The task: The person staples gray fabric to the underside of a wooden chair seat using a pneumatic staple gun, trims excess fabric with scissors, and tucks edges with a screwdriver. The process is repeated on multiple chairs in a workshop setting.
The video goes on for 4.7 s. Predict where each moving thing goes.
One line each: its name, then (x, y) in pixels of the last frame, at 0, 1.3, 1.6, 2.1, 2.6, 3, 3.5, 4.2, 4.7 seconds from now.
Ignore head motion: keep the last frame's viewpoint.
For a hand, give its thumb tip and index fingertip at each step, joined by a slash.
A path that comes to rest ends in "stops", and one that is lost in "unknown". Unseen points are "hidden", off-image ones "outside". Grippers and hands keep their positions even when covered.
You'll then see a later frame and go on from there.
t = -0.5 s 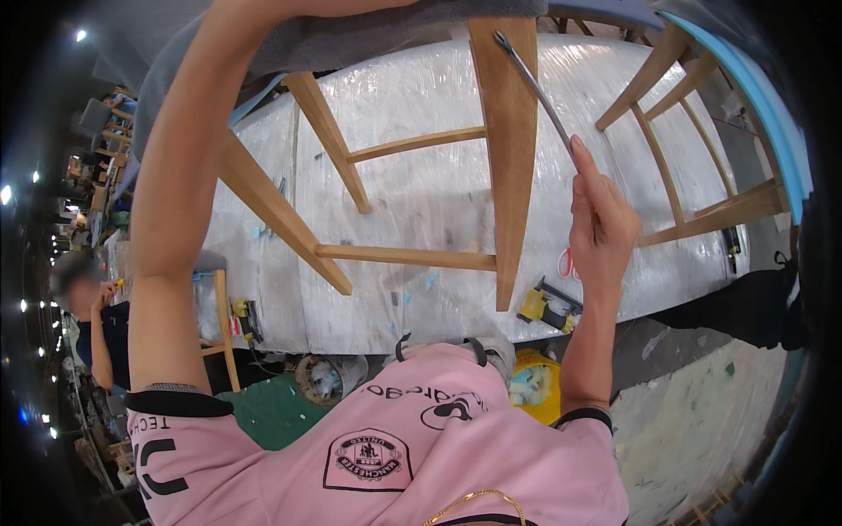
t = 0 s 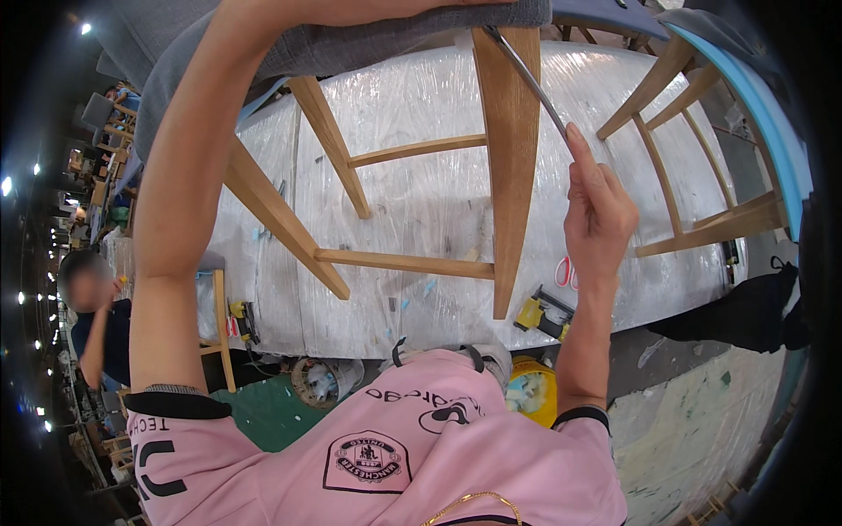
screwdriver with yellow and black handle: (559, 125) (589, 145) (611, 157) (539, 248) (537, 257) (620, 250) (549, 278) (606, 94) (591, 95)
left hand: outside (475, 70)/outside (505, 80)/outside (479, 106)/(572, 30) (473, 93)/(530, 41) outside outside (440, 19)/outside (462, 23)/outside
right hand: (574, 172)/(569, 129) (605, 183)/(597, 135) (620, 181)/(623, 136) (541, 273)/(526, 210) (549, 275)/(527, 222) (619, 251)/(625, 229) (537, 291)/(557, 259) (606, 105)/(617, 101) (598, 120)/(594, 111)

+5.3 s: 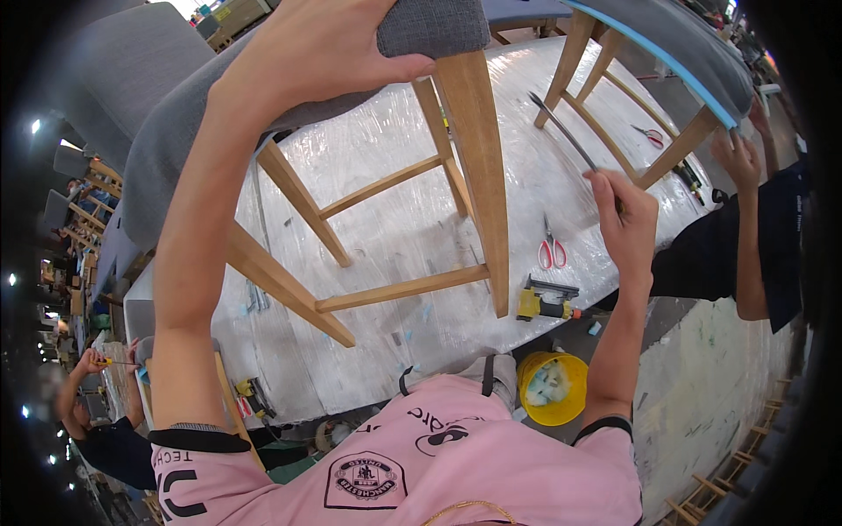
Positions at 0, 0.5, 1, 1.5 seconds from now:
screwdriver with yellow and black handle: (588, 163) (546, 104) (598, 193) (563, 235)
left hand: (421, 59)/outside (430, 74)/outside (451, 84)/outside unknown
right hand: (591, 175)/(591, 175) (546, 112)/(558, 117) (592, 187)/(572, 190) (535, 226)/(518, 211)

